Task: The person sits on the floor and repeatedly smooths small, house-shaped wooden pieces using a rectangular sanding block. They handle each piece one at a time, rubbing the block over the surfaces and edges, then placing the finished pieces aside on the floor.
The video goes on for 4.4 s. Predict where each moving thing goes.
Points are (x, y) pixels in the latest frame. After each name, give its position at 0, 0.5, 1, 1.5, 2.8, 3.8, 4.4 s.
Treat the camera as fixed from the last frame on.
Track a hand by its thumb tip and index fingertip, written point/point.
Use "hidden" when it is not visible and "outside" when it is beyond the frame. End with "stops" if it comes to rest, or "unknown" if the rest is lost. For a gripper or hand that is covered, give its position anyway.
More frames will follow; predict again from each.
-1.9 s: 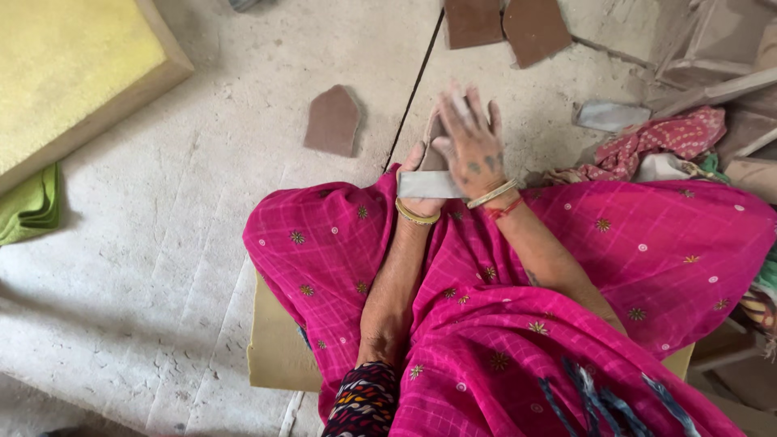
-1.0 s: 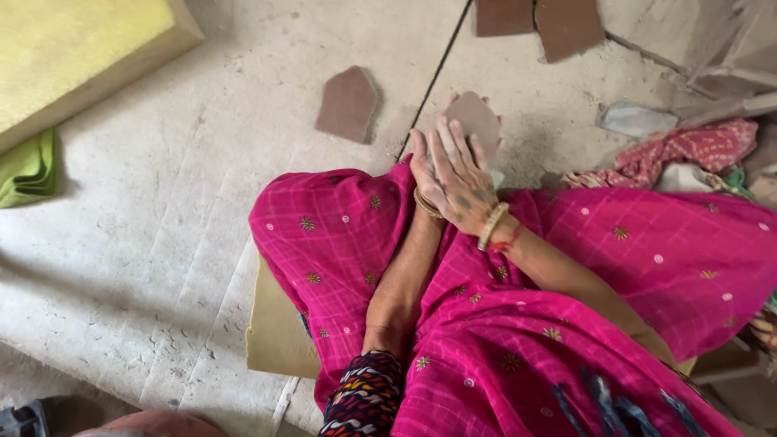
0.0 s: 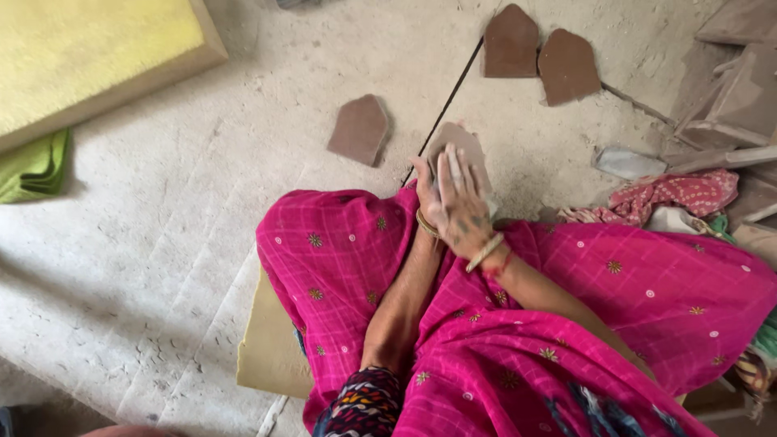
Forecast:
brown house-shaped wooden piece: (460, 142) (474, 162) (477, 167) (484, 189) (473, 174) (469, 174) (477, 178)
grey rectangular sanding block: (488, 204) (494, 179) (499, 156) (505, 134) (497, 163) (494, 174) (500, 167)
left hand: (414, 162)/(452, 133) (426, 162)/(464, 136) (414, 169)/(462, 139) (444, 181)/(477, 145) (471, 183)/(478, 163) (467, 181)/(478, 165) (479, 184)/(484, 174)
right hand: (428, 183)/(446, 150) (445, 156)/(468, 117) (426, 172)/(447, 131) (514, 115)/(510, 99) (492, 162)/(499, 146) (491, 175)/(497, 168) (495, 165)/(501, 163)

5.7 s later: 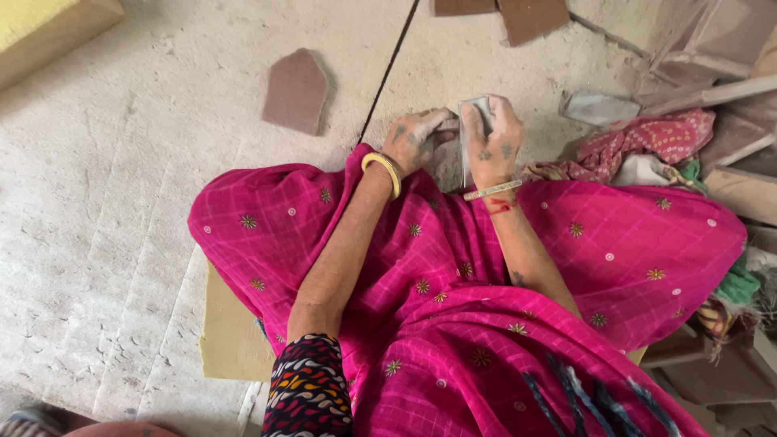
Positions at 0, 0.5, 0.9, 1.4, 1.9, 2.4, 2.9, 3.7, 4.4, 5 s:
brown house-shaped wooden piece: (448, 127) (455, 124) (456, 125) (473, 139) (468, 128) (469, 122) (470, 131) (470, 126) (468, 135) (463, 133)
grey rectangular sanding block: (475, 117) (483, 108) (478, 109) (495, 117) (484, 111) (489, 104) (484, 113) (492, 112) (484, 125) (448, 123)
left hand: (452, 133)/(451, 121) (463, 127)/(461, 117) (456, 134)/(456, 106) (480, 151)/(483, 111) (461, 153)/(471, 105) (455, 147)/(477, 98) (465, 142)/(480, 106) (462, 146)/(482, 107) (463, 149)/(482, 112) (437, 142)/(442, 132)
right hand: (465, 111)/(473, 112) (476, 94)/(487, 90) (468, 99)/(475, 96) (481, 106)/(492, 104) (483, 86)/(479, 85) (493, 78)/(489, 81) (481, 93)/(495, 79) (493, 97)/(508, 80) (494, 104)/(500, 97) (448, 114)/(462, 95)

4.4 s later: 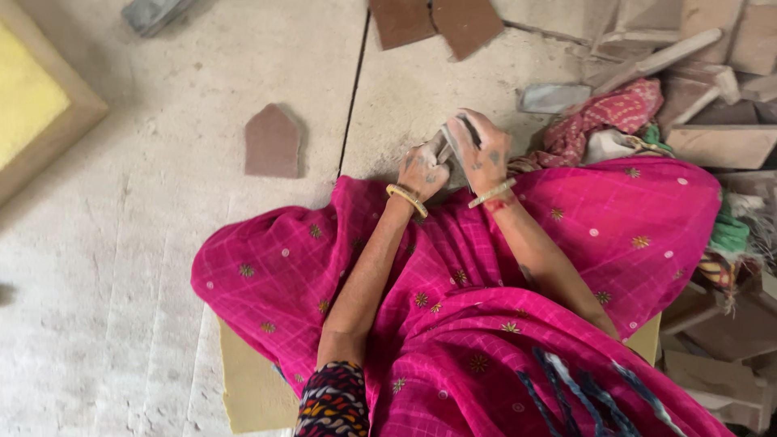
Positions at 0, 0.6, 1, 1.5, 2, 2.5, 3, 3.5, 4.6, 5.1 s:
brown house-shaped wooden piece: (442, 149) (437, 149) (434, 149) (430, 149) (426, 160) (428, 156) (424, 164) (423, 163) (419, 171) (426, 157)
grey rectangular sanding block: (453, 137) (419, 143) (415, 144) (441, 129) (432, 143) (436, 132) (433, 138) (431, 139) (425, 154) (452, 124)
left hand: (440, 163)/(450, 126) (415, 162)/(418, 152) (424, 148)/(422, 143) (426, 163)/(427, 127) (423, 173)/(429, 153) (424, 169)/(426, 148) (429, 176)/(425, 171) (428, 174)/(428, 144) stops
right hand: (457, 117)/(461, 109) (417, 135)/(427, 115) (413, 125)/(421, 102) (439, 116)/(435, 126) (430, 124)/(436, 119) (436, 118)/(442, 113) (429, 129)/(430, 130) (429, 121)/(428, 126) (421, 139)/(432, 124) (440, 114)/(455, 98)

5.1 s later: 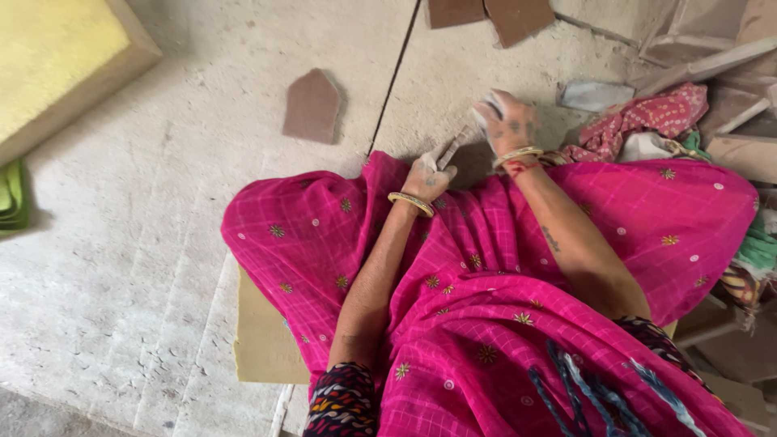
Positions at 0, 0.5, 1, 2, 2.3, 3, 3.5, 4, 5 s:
grey rectangular sanding block: (483, 118) (462, 125) (470, 116) (503, 123) (463, 137) (469, 130) (466, 143) (465, 132) (485, 109)
left hand: (454, 169)/(454, 137) (453, 171)/(457, 135) (450, 172)/(460, 135) (452, 163)/(460, 134) (441, 165)/(457, 146) (451, 165)/(466, 143) (456, 158)/(456, 151) (459, 153)/(460, 153) (454, 167)/(457, 147)
right hand: (473, 106)/(490, 93) (459, 114)/(471, 98) (461, 110)/(472, 94) (501, 100)/(507, 100) (460, 126)/(463, 117) (465, 112)/(475, 104) (472, 123)/(477, 111) (462, 115)/(474, 107) (484, 96)/(491, 99)

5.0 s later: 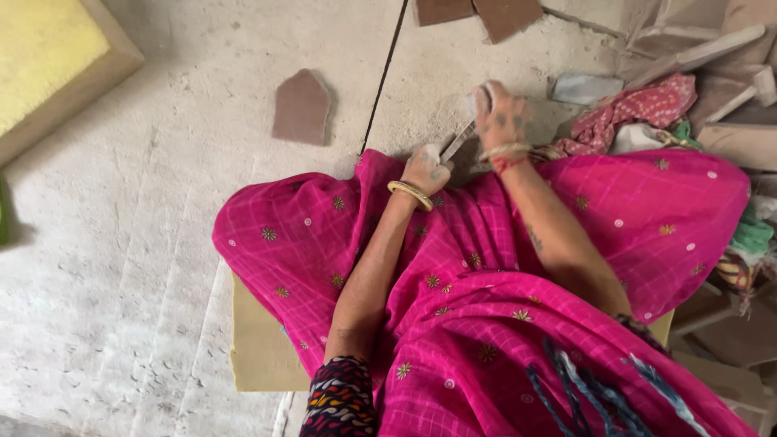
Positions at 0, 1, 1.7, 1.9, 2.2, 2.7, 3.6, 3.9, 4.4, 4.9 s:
brown house-shaped wooden piece: (459, 141) (450, 135) (435, 148) (441, 154) (448, 162) (446, 137) (444, 143) (442, 142) (436, 134) (416, 129)
grey rectangular sanding block: (476, 106) (471, 114) (457, 146) (446, 146) (447, 133) (478, 104) (447, 118) (443, 118) (467, 136) (451, 135)
left hand: (447, 165)/(449, 144) (450, 159)/(459, 114) (441, 165)/(450, 123) (450, 172)/(457, 157) (450, 170)/(458, 149) (446, 157)/(446, 122) (442, 160)/(455, 115) (445, 154)/(459, 113) (414, 117)/(428, 99) (382, 120)/(430, 108)
right hand: (475, 92)/(481, 95) (469, 98)/(471, 103) (453, 127)/(445, 126) (450, 128)/(455, 115) (456, 116)/(460, 97) (474, 94)/(480, 94) (451, 97)/(456, 89) (449, 111)/(457, 98) (463, 117)/(472, 102) (416, 138)/(425, 99)

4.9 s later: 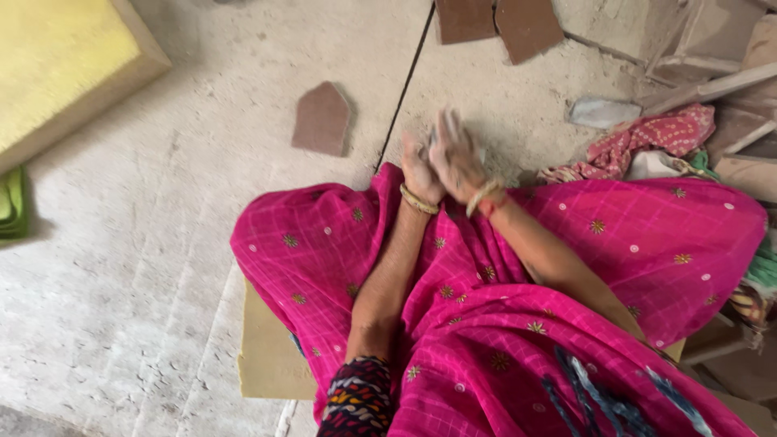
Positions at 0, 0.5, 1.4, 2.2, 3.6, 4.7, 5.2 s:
brown house-shaped wooden piece: (431, 143) (470, 132) (418, 137) (398, 113) (280, 81) (252, 115) (252, 115)
grey rectangular sanding block: (467, 152) (468, 150) (487, 109) (496, 21) (496, 21) (499, 30) (461, 124)
brown house-shaped wooden piece: (322, 119) (322, 119) (322, 119) (322, 119) (295, 85) hidden hidden
left hand: (399, 133)/(446, 123) (396, 137)/(437, 108) (385, 124)/(424, 94) (404, 98)/(394, 70) (313, 113)/(265, 53) (466, 70)/(483, 18) (431, 137)/(463, 123)
right hand: (433, 153)/(442, 115) (405, 172)/(415, 119) (410, 123)/(435, 71) (417, 117)/(431, 80) (472, 136)/(471, 135) (443, 154)/(440, 154) (462, 133)/(479, 123)

